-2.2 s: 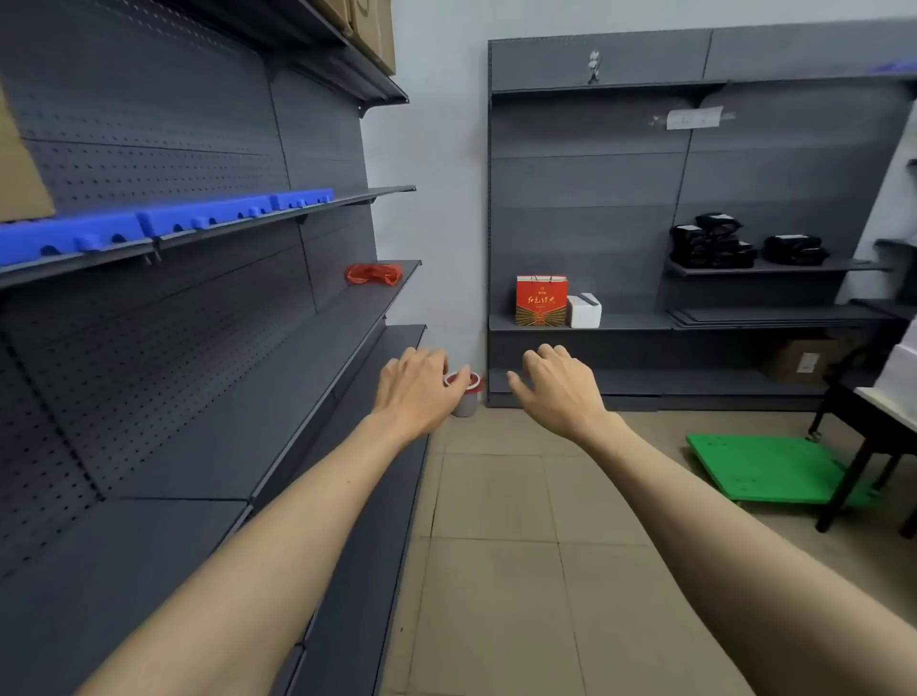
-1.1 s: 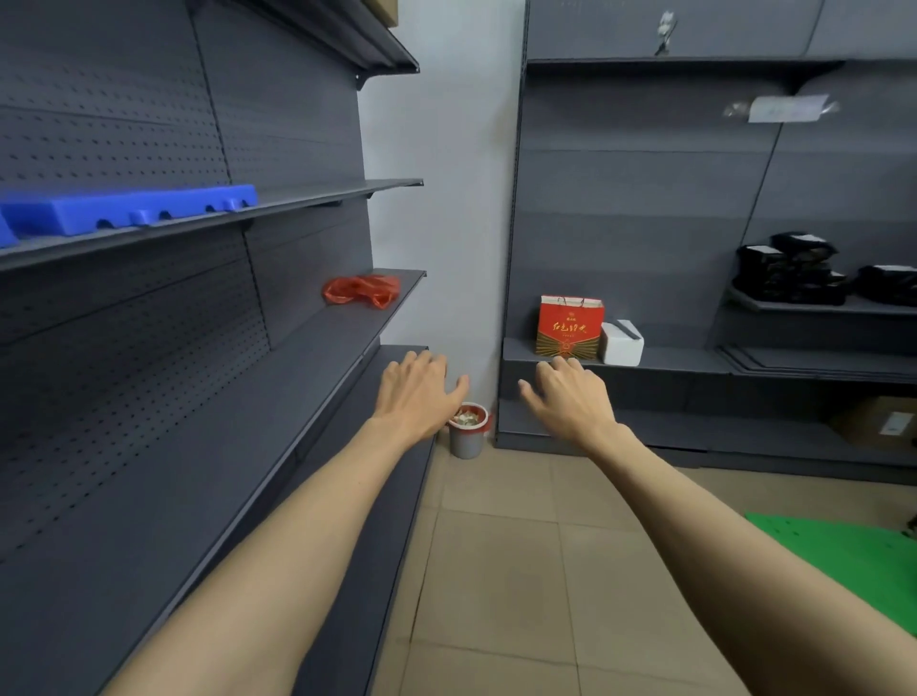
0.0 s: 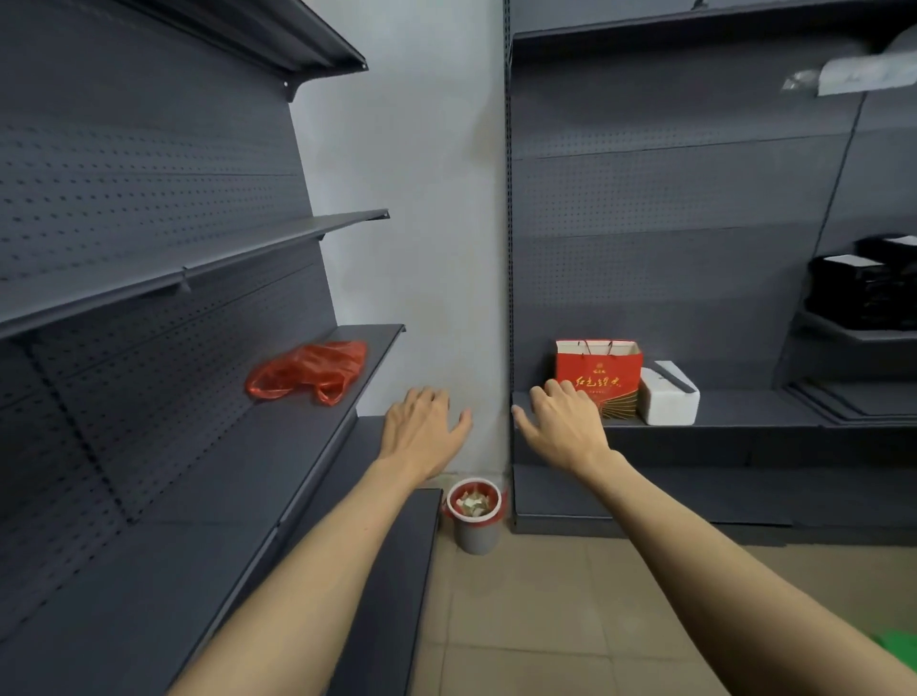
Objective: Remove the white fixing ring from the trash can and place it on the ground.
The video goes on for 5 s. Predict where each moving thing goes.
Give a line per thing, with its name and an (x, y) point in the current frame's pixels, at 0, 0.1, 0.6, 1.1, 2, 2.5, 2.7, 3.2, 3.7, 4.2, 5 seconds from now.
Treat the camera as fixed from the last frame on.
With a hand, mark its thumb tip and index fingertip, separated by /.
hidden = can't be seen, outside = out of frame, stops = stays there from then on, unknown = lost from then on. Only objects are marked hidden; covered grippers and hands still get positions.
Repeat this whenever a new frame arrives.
white plastic fixing ring: (474, 499) (474, 499) (474, 499) (474, 499) (474, 499) (474, 499) (474, 499) (474, 501) (504, 484) (556, 533) (556, 577)
left hand: (465, 409)/(442, 412) (468, 400)/(445, 402) (460, 355)/(445, 362) (460, 347)/(449, 354) (459, 394)/(451, 400) (452, 470)/(447, 471) (452, 493)/(446, 493) (451, 496)/(448, 498) (480, 478)/(477, 478) (532, 518)/(530, 514) (535, 558)/(532, 554)
right hand: (517, 402)/(537, 405) (516, 393)/(536, 396) (497, 353)/(513, 355) (486, 345)/(500, 349) (488, 391)/(496, 394) (491, 466)/(497, 466) (493, 486)/(499, 485) (496, 493)/(498, 492) (529, 478)/(531, 476) (584, 539)/(587, 537) (583, 584)/(587, 586)

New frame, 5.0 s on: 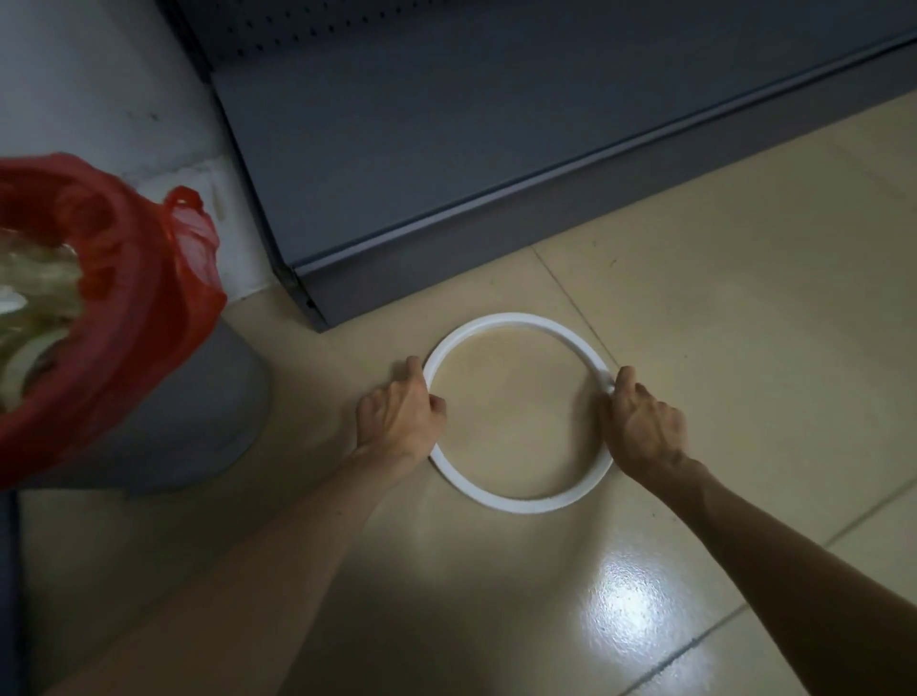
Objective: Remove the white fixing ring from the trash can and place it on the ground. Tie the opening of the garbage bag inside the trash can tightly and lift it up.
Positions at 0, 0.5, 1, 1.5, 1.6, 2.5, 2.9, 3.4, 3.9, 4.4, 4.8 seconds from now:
filled red garbage bag: (79, 316) (79, 316) (79, 316) (79, 316) (79, 316) outside outside outside (14, 373) (6, 368) outside
left hand: (432, 387)/(416, 380) (356, 173)/(330, 185) outside outside outside outside outside outside outside outside outside
right hand: (607, 393)/(620, 391) (594, 142)/(619, 168) outside (40, 133)/(102, 144) (105, 156)/(159, 165) (132, 157)/(144, 176) (128, 163)/(135, 184) (105, 185)/(170, 227) (120, 166)/(133, 189) (92, 95)/(123, 119) (69, 74)/(86, 105)

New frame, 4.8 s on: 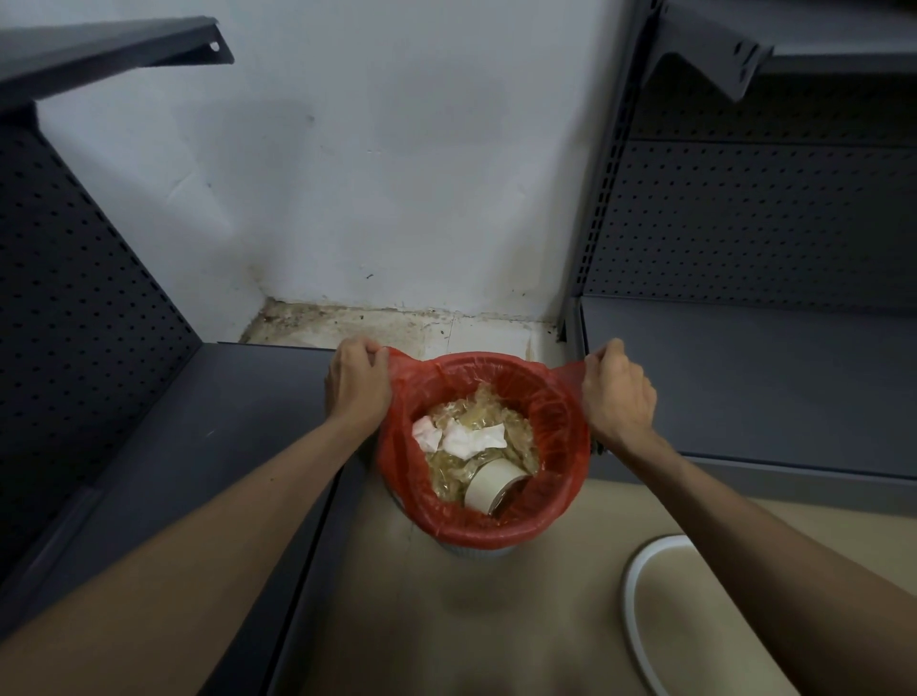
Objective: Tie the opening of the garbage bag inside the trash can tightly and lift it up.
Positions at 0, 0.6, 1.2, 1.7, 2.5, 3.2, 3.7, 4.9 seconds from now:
filled red garbage bag: (483, 449) (477, 444) (481, 445) (485, 443) (489, 440) (484, 427) (484, 435) (490, 448)
left hand: (377, 346)/(382, 357) (390, 469)/(379, 476) (383, 455)/(386, 456) (405, 344)/(383, 382) (400, 330)/(406, 340) (388, 351)/(385, 360) (469, 330)/(467, 347) (468, 405)/(477, 404)
right hand: (605, 357)/(599, 365) (568, 441)/(586, 458) (591, 425)/(589, 446) (570, 337)/(603, 389) (607, 330)/(605, 337) (553, 357)/(582, 392) (473, 342)/(465, 328) (488, 414)/(478, 411)

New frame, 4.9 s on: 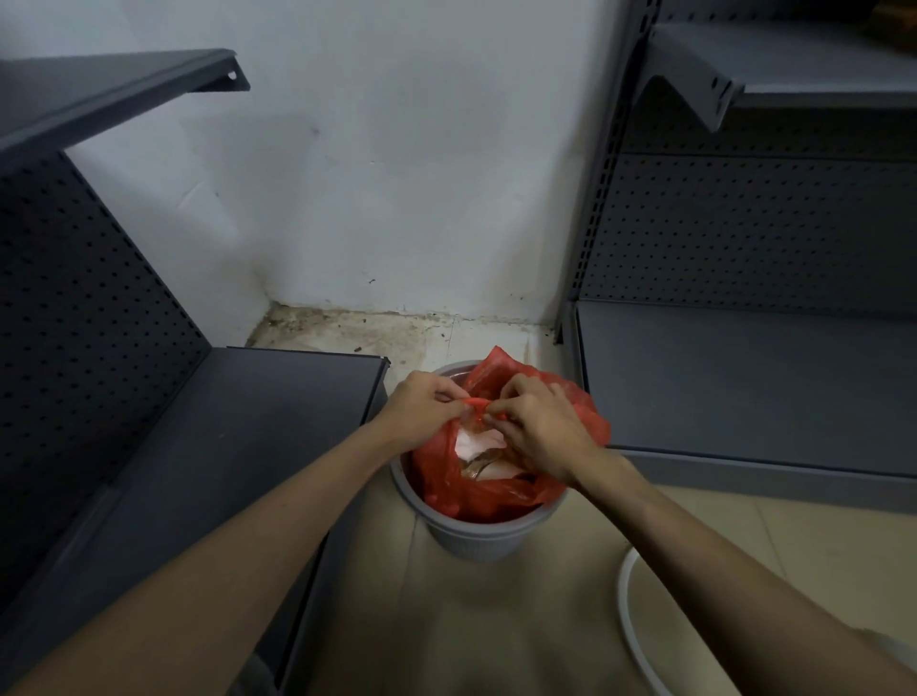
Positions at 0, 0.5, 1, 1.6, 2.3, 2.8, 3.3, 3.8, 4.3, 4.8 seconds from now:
filled red garbage bag: (490, 448) (486, 454) (478, 451) (480, 467) (484, 472) (484, 474) (487, 475) (481, 480) stops
left hand: (469, 407)/(478, 407) (465, 410)/(469, 406) (423, 391)/(419, 399) (377, 427)/(350, 448) (428, 368)/(421, 370) (486, 360)/(479, 355) (479, 448)/(483, 423) (474, 429)/(476, 438) (479, 437)/(465, 453) (476, 424)/(473, 444)
right hand: (488, 416)/(478, 413) (478, 407)/(471, 416) (502, 394)/(489, 394) (552, 422)/(563, 448) (477, 377)/(497, 387) (470, 416)/(472, 420) (486, 401)/(488, 423) (485, 442)/(498, 455) (486, 429)/(475, 422) (489, 425)/(481, 428)

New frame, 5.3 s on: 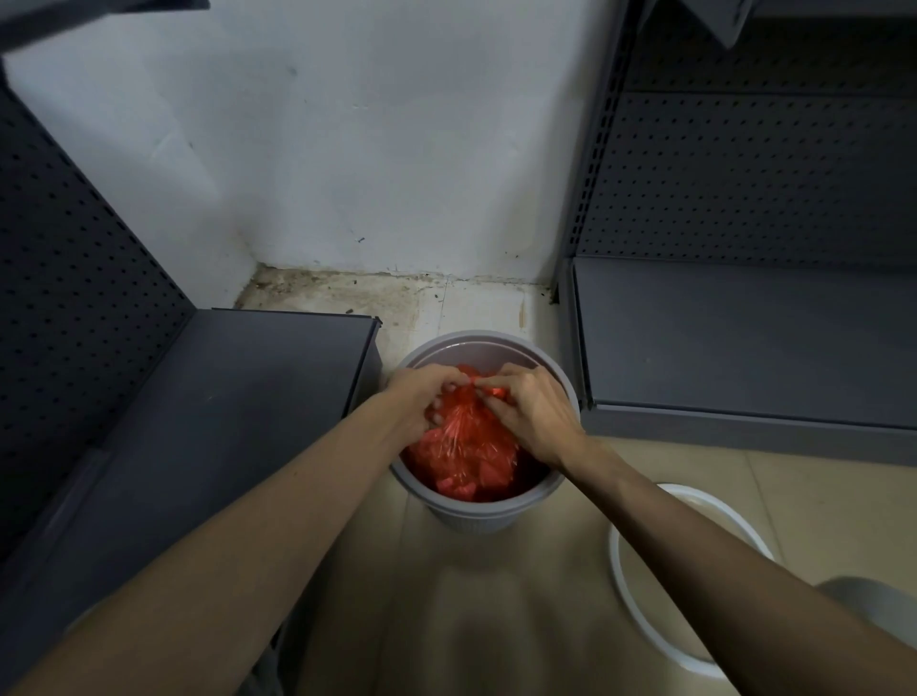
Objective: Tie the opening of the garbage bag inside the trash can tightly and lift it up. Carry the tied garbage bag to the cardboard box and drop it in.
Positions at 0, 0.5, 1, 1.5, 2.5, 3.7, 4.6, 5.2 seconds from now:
left hand: (470, 385)/(457, 385) (470, 392)/(469, 411) (461, 378)/(455, 383) (431, 376)/(422, 386) (473, 413)/(470, 391) unknown
right hand: (480, 395)/(468, 382) (490, 409)/(475, 393) (477, 392)/(465, 383) (519, 378)/(533, 414) (476, 410)/(483, 393) unknown

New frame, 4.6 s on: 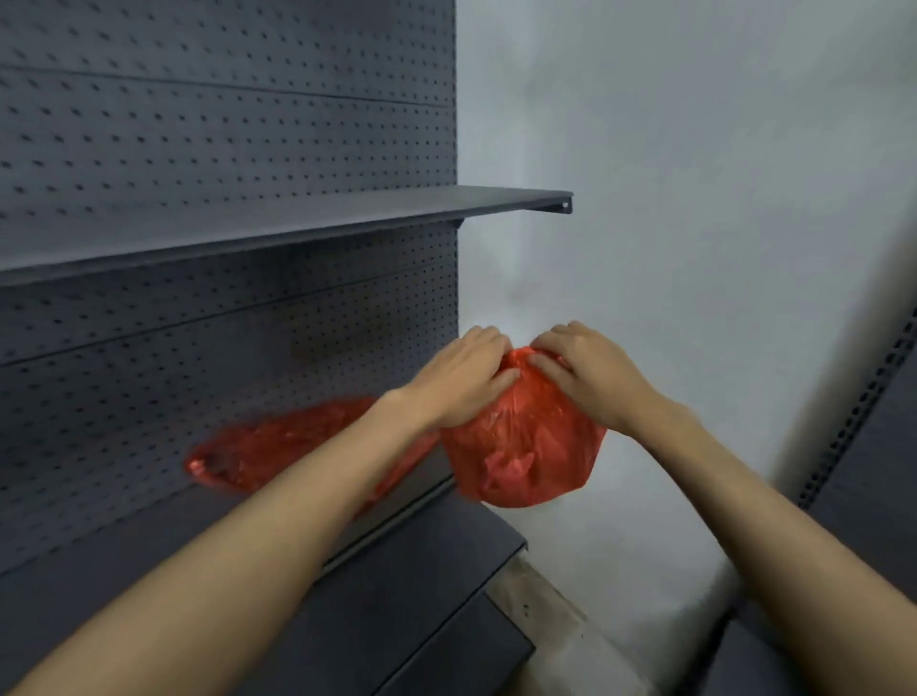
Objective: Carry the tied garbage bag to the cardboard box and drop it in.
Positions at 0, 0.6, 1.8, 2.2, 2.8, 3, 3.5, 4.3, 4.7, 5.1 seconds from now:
filled red garbage bag: (521, 431) outside hidden hidden hidden hidden hidden hidden hidden hidden
left hand: (522, 367)/(505, 362) outside unknown
right hand: (531, 351)/(530, 354) outside unknown

